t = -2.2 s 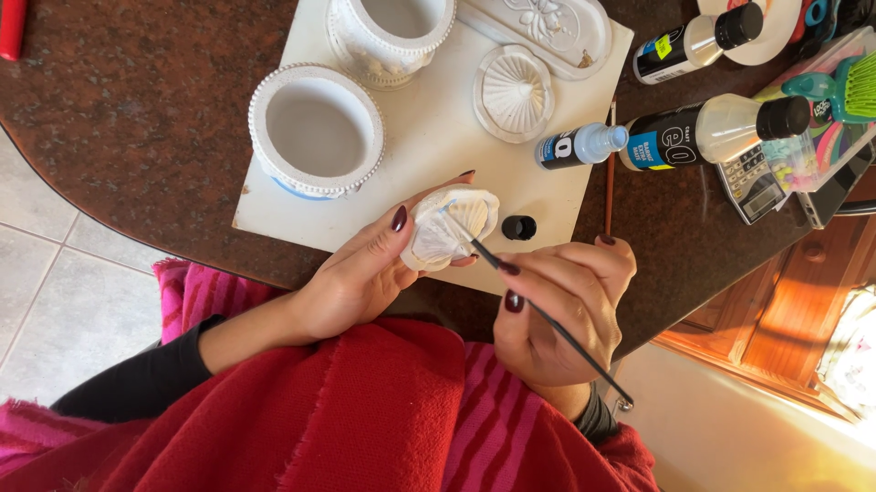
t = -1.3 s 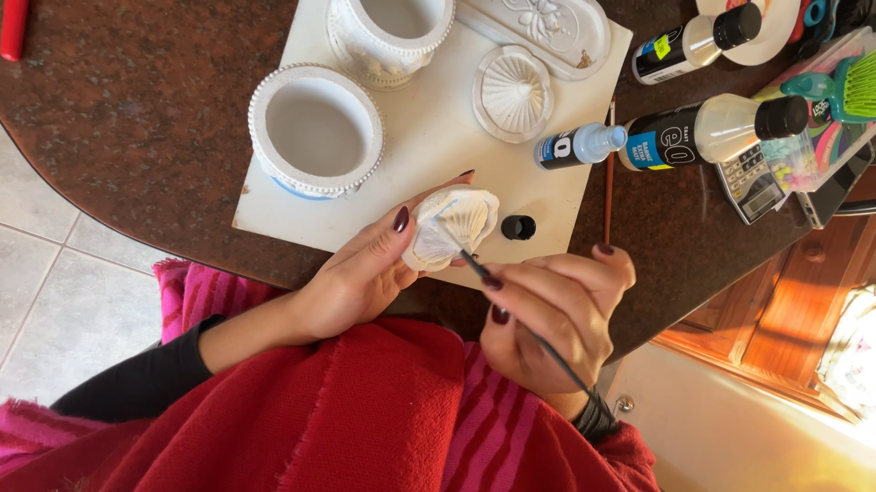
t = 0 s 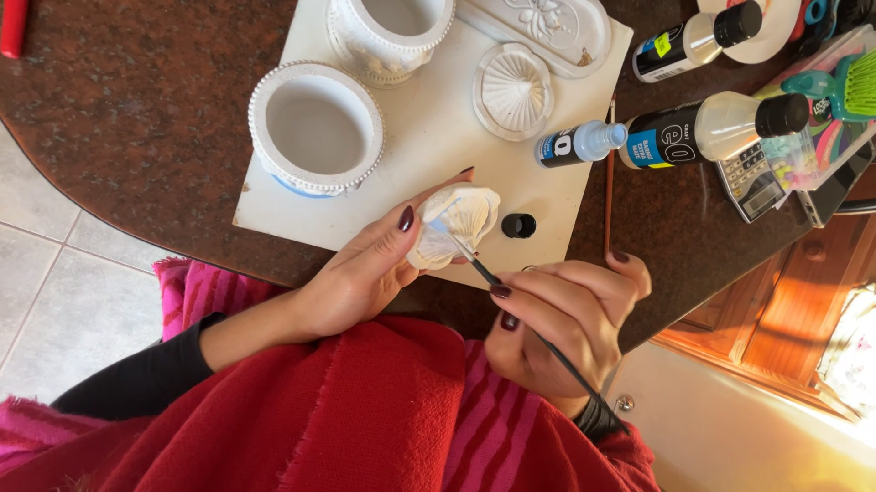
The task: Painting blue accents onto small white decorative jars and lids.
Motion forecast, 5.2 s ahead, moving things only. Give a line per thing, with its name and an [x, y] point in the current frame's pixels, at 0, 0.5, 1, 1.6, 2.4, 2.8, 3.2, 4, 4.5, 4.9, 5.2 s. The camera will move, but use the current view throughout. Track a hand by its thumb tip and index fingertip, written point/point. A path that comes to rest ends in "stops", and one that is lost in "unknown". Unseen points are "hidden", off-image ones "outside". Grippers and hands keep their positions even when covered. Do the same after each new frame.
thin black paintbrush: [538, 333] [536, 322] [545, 315] [629, 251] [655, 277] [573, 301] [553, 302] [555, 301] [561, 297] stops
left hand: [411, 211]/[467, 182] [414, 214]/[468, 184] [415, 216]/[469, 185] [408, 199]/[458, 178] [410, 201]/[452, 181] [423, 214]/[462, 180] [427, 217]/[463, 185] [423, 216]/[461, 185] [423, 215]/[461, 181] [428, 217]/[466, 183] [432, 217]/[472, 188]
right hand: [509, 298]/[505, 295] [511, 290]/[507, 286] [523, 287]/[522, 281] [596, 231]/[588, 225] [623, 260]/[647, 258] [522, 255]/[542, 259] [504, 248]/[526, 254] [509, 261]/[528, 265] [515, 253]/[532, 256] [520, 254]/[537, 257] [521, 251]/[535, 250]

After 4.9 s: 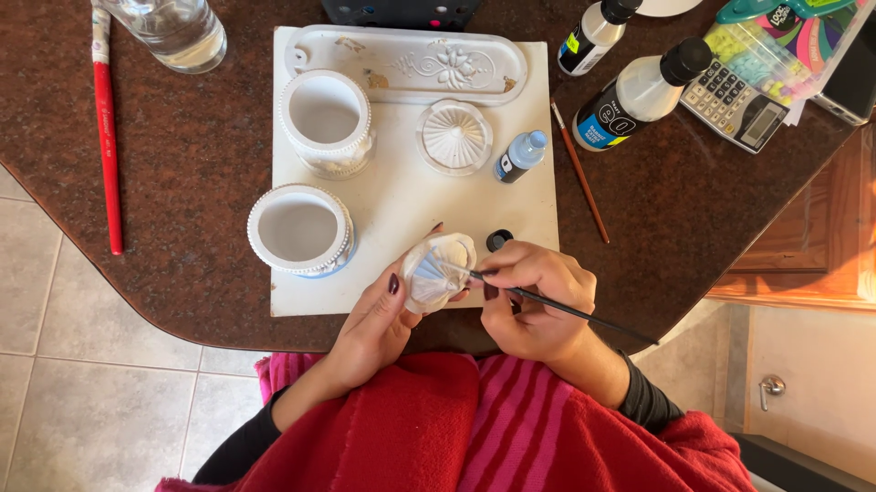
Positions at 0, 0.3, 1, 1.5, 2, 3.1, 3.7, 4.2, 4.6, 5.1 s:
thin black paintbrush: [547, 301] [545, 298] [559, 238] [590, 243] [541, 305] [548, 305] [541, 303] [545, 314] [539, 313] [529, 321]
left hand: [398, 274]/[436, 232] [400, 274]/[441, 234] [392, 270]/[435, 234] [395, 272]/[436, 234] [401, 279]/[437, 236] [402, 279]/[438, 236] [402, 278]/[438, 237] [403, 279]/[438, 238] [403, 280]/[437, 239] [406, 289]/[436, 237]
right hand: [492, 277]/[500, 275] [493, 274]/[496, 270] [527, 239]/[521, 236] [588, 241]/[580, 230] [492, 276]/[491, 271] [501, 282]/[496, 278] [496, 281]/[489, 275] [500, 291]/[492, 286] [496, 291]/[487, 283] [487, 288]/[482, 283]

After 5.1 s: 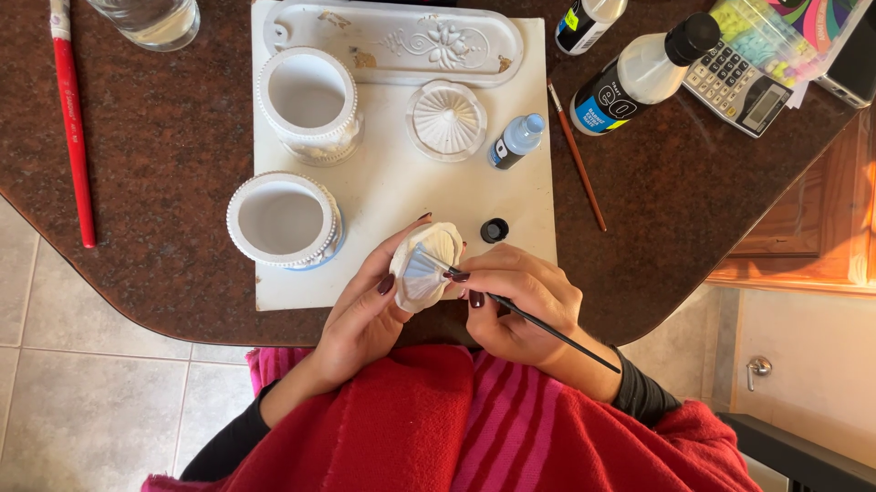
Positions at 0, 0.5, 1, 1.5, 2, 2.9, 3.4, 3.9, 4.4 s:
white ribbed lid with blue accents: [426, 267] [425, 268] [424, 268] [425, 268] [426, 267] [432, 273] [387, 252] [403, 257] [416, 267]
thin black paintbrush: [521, 313] [525, 301] [525, 300] [526, 302] [538, 302] [480, 260] [591, 192] [566, 214] [542, 220]
left hand: [394, 281]/[424, 224] [393, 290]/[422, 226] [390, 287]/[425, 225] [390, 286]/[424, 224] [391, 285]/[426, 226] [374, 282]/[427, 221] [333, 254]/[386, 198] [363, 267]/[412, 220] [373, 271]/[419, 223]
right hand: [478, 279]/[471, 275] [480, 265]/[473, 259] [480, 269]/[467, 261] [481, 274]/[470, 263] [490, 276]/[482, 271] [422, 318]/[444, 210] [585, 189]/[552, 151] [530, 209]/[525, 217] [508, 222]/[511, 222]

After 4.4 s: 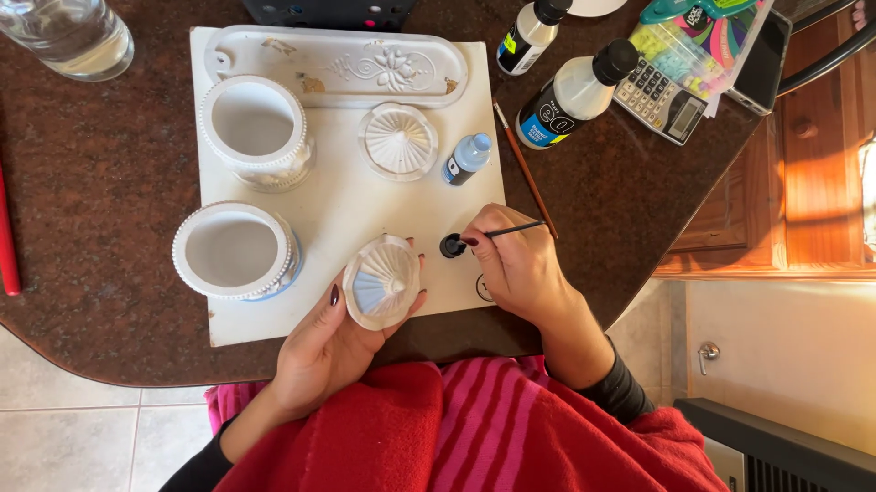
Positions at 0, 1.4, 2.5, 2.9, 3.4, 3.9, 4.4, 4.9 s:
thin black paintbrush: [500, 231] [459, 316] [464, 317] [478, 321] [483, 323] [483, 324] [483, 326] [485, 334]
right hand: [468, 234]/[471, 234] [419, 292]/[413, 288] [424, 292]/[418, 290] [442, 298]/[436, 291] [445, 302]/[441, 296] [446, 306]/[440, 300] [443, 309]/[436, 300] [444, 313]/[436, 306]

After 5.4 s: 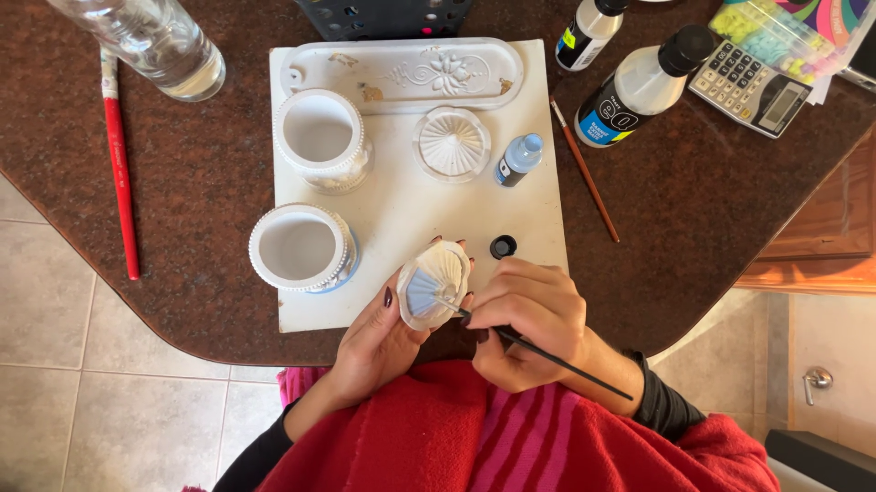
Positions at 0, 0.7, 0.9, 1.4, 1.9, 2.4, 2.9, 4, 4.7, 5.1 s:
thin black paintbrush: [531, 347] [527, 354] [525, 290] [544, 260] [560, 235] [575, 241] [503, 308] [500, 312] [506, 327] [517, 323]
left hand: [391, 290]/[435, 247] [391, 289]/[435, 245] [380, 291]/[427, 247] [378, 269]/[438, 245] [388, 286]/[432, 243] stops
right hand: [490, 324]/[480, 316] [491, 336]/[483, 327] [485, 288]/[471, 255] [441, 334]/[412, 243] [526, 234]/[523, 239] [569, 240]/[552, 233] [458, 301]/[460, 293] [460, 301]/[460, 299] [462, 306]/[459, 308] [487, 307]/[490, 312]

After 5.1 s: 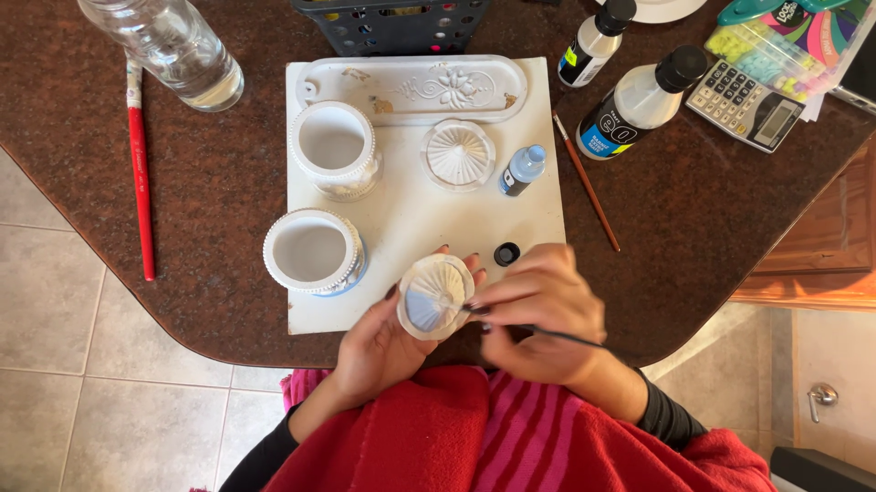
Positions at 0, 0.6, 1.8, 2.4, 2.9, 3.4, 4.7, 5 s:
thin black paintbrush: [520, 325] [623, 279] [533, 315] [515, 324] [502, 324] [502, 323] [508, 320] [516, 315]
left hand: [398, 284]/[448, 250] [386, 260]/[466, 258] [391, 295]/[426, 237] [388, 283]/[448, 248] [393, 286]/[451, 257] stops
right hand: [492, 310]/[494, 313] [583, 254]/[596, 250] [504, 303]/[499, 295] [477, 308]/[484, 306] [472, 309]/[474, 308] [471, 306]/[472, 307] [476, 305]/[477, 303] [481, 299]/[486, 296]

